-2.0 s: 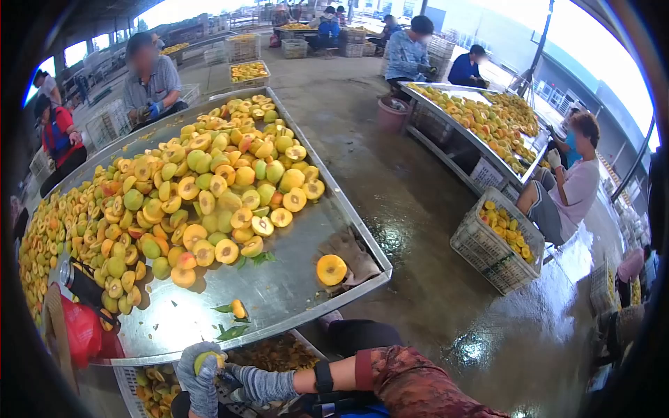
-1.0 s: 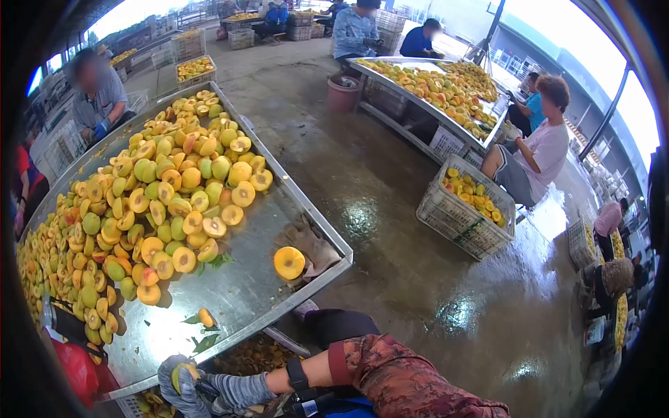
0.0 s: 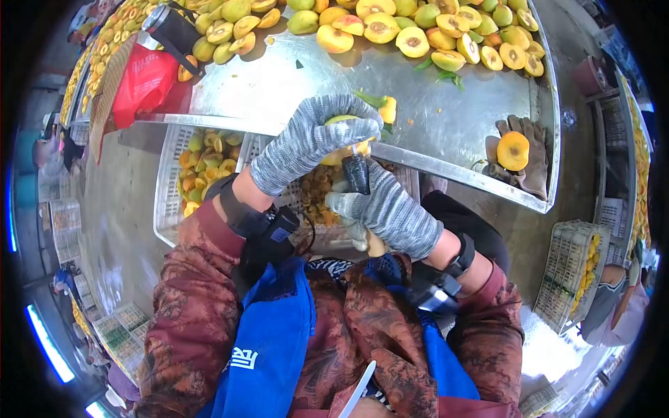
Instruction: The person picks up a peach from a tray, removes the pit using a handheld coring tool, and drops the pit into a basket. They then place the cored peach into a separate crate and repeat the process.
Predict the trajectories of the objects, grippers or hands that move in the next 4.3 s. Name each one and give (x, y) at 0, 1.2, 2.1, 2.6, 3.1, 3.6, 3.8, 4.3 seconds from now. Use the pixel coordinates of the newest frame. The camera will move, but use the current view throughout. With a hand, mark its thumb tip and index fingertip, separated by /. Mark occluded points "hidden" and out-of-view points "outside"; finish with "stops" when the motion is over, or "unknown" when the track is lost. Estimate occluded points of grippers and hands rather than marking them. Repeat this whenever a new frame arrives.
black-taped coring tool with wooden handle: (358, 178) (352, 190) (355, 188) (353, 191) (354, 193) (328, 187) (334, 176) (319, 171)
green-skinned peach half: (342, 138) (339, 151) (343, 144) (341, 146) (344, 148) (357, 150) (349, 148) (310, 138)
left hand: (370, 126)/(376, 127) (364, 147)/(370, 137) (371, 144)/(372, 133) (364, 145)/(371, 129) (359, 141)/(367, 132) (375, 142)/(370, 141) (368, 137)/(367, 137) (318, 133)/(332, 122)
right hand: (328, 197)/(331, 183) (324, 215)/(328, 192) (327, 217)/(328, 196) (329, 225)/(328, 209) (324, 222)/(321, 199) (311, 212)/(315, 155) (316, 202)/(315, 157) (295, 197)/(306, 186)

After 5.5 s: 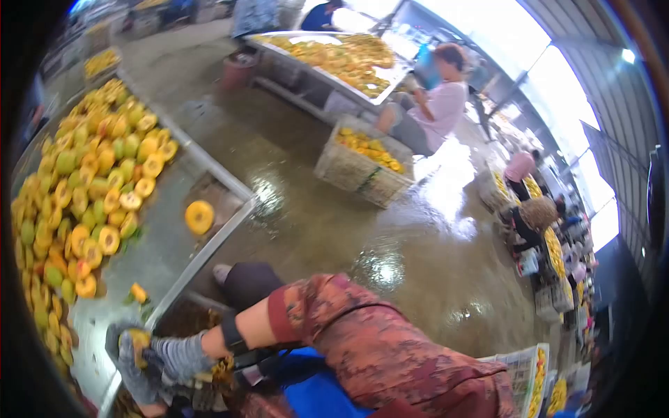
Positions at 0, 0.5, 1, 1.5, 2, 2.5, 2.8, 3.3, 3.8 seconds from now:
black-taped coring tool with wooden handle: (153, 358) (151, 361) (149, 369) (146, 371) (150, 366) (140, 366) (139, 371) (128, 370) (126, 363)
green-skinned peach half: (137, 346) (134, 357) (137, 361) (136, 360) (125, 354) (117, 350) (123, 358) (119, 354) (104, 351)
left hand: (127, 340)/(125, 326) (118, 339)/(127, 329) (123, 343)/(131, 334) (123, 343)/(127, 332) (116, 343)/(120, 332) (107, 339)/(110, 326) (105, 343)/(112, 331) (99, 342)/(106, 327) (87, 342)/(93, 327)
right hand: (158, 371)/(144, 365) (161, 388)/(163, 376) (161, 393)/(166, 385) (154, 393)/(161, 386) (160, 392)/(159, 379) (149, 391)/(155, 384) (150, 395)/(156, 390) (137, 387)/(144, 388) (136, 389)/(140, 382)

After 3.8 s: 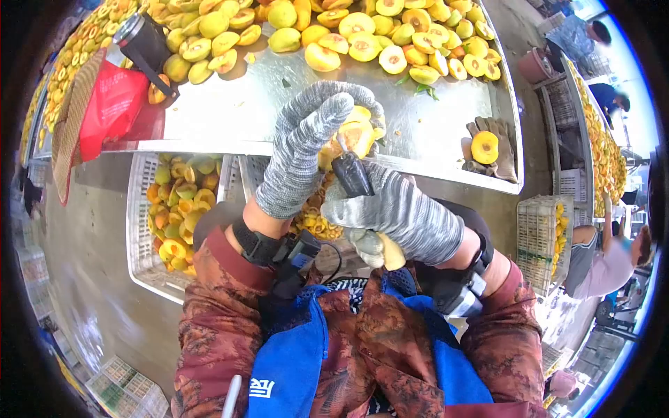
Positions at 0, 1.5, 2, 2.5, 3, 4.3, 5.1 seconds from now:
black-taped coring tool with wooden handle: (352, 176) (339, 191) (375, 157) (434, 106) (405, 122) (414, 137) (364, 155)
red-blushed peach half: (333, 44) (333, 44) (333, 44) (342, 48) (350, 80) (391, 109) (359, 128)
large yellow-orange peach half: (322, 57) (322, 57) (322, 57) (325, 66) (378, 89) (389, 77) (389, 77)
left hand: (347, 102)/(369, 103) (301, 188)/(288, 155) (336, 191)/(341, 155) (348, 57)/(347, 35) (352, 60)/(358, 56) (412, 99)/(395, 80) (358, 108)/(358, 89)
right hand: (326, 211)/(330, 204) (347, 208)/(346, 183) (372, 172)/(371, 144) (421, 113)/(430, 94) (391, 135)/(400, 113) (403, 136)/(388, 141) (352, 175)/(364, 151)

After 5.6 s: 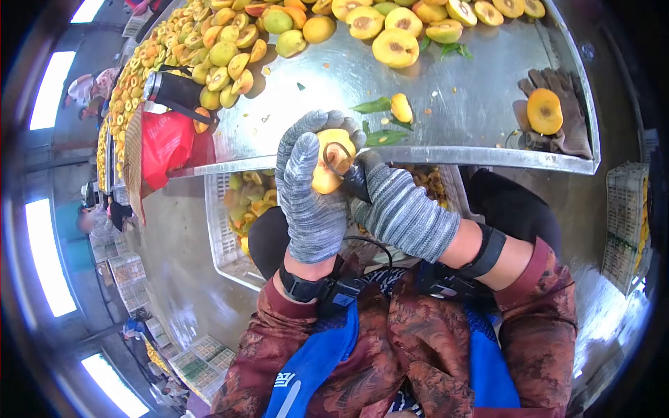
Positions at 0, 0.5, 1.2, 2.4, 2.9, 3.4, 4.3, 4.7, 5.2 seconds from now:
black-taped coring tool with wooden handle: (354, 181) (352, 205) (351, 201) (353, 198) (354, 197) (355, 200) (363, 193) (376, 163) (357, 185)
red-blushed peach half: (332, 160) (337, 170) (350, 167) (336, 160) (339, 164) (337, 166) (341, 147) (327, 162) (307, 181)
left hand: (304, 142)/(319, 120) (318, 160)/(318, 145) (339, 143)/(352, 137) (342, 139)/(350, 136) (317, 132)/(356, 133) (318, 129)/(356, 127) (331, 110)/(362, 110) (325, 132)/(332, 121) (289, 160)/(305, 143)
right hand: (354, 203)/(353, 163) (344, 230)/(347, 175) (341, 229)/(346, 181) (340, 231)/(351, 225) (353, 225)/(354, 236) (353, 228)/(350, 237) (341, 236)/(345, 221) (376, 175)/(373, 141) (350, 208)/(356, 177)

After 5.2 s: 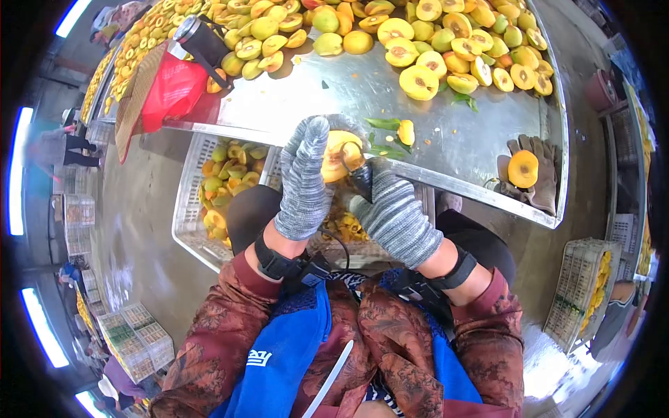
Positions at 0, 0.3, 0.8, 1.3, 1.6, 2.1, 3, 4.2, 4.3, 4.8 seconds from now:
black-taped coring tool with wooden handle: (362, 180) (358, 193) (369, 176) (368, 185) (364, 192) (389, 185) (433, 173) (435, 147) (435, 147) (453, 148)
red-blushed peach half: (341, 156) (353, 157) (358, 162) hidden hidden hidden hidden hidden hidden hidden
large yellow-orange peach half: (418, 83) (418, 83) (418, 83) (418, 83) (418, 83) (418, 83) (422, 83) (398, 151) (398, 154) (401, 149)
left hand: (322, 136)/(332, 129) (330, 129)/(347, 129) (346, 132)/(362, 133) (248, 148)/(241, 139) (329, 183)/(327, 160) (412, 133)/(415, 108) (413, 83)/(423, 56) (409, 126)/(417, 119) (399, 120)/(414, 118) (412, 137)/(416, 125)
right hand: (350, 197)/(362, 173) (337, 220)/(343, 175) (376, 183)/(379, 160) (389, 188)/(384, 170) (385, 193)/(378, 170) (408, 198)/(408, 179) (450, 184)/(450, 179) (425, 149)/(433, 113) (425, 151)/(430, 119) (427, 156)/(450, 120)

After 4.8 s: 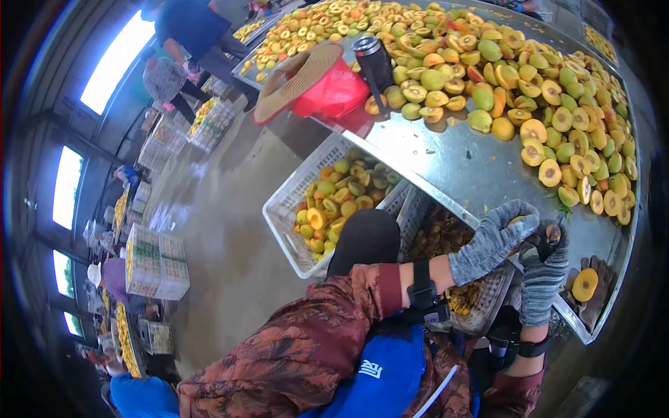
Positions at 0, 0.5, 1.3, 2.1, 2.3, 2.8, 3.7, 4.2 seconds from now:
black-taped coring tool with wooden handle: (548, 246) (507, 247) (482, 245) (478, 247) (479, 244) (483, 256) (481, 263) (476, 259)
large yellow-orange peach half: (517, 232) (481, 198) (486, 222) (478, 223) (490, 222) (500, 224) (499, 228) (503, 234)
left hand: (532, 225)/(535, 218) (487, 184)/(491, 169) (489, 205)/(497, 198) (488, 217)/(490, 206) (497, 203)/(498, 198) (512, 220)/(511, 207) (517, 234)/(515, 222) (518, 241)/(520, 226)
right hand: (529, 245)/(554, 223) (489, 249)/(503, 233) (472, 255)/(496, 220) (465, 260)/(487, 230) (461, 259)/(484, 233) (468, 266)/(493, 237) (465, 278)/(485, 250) (460, 275)/(482, 239)

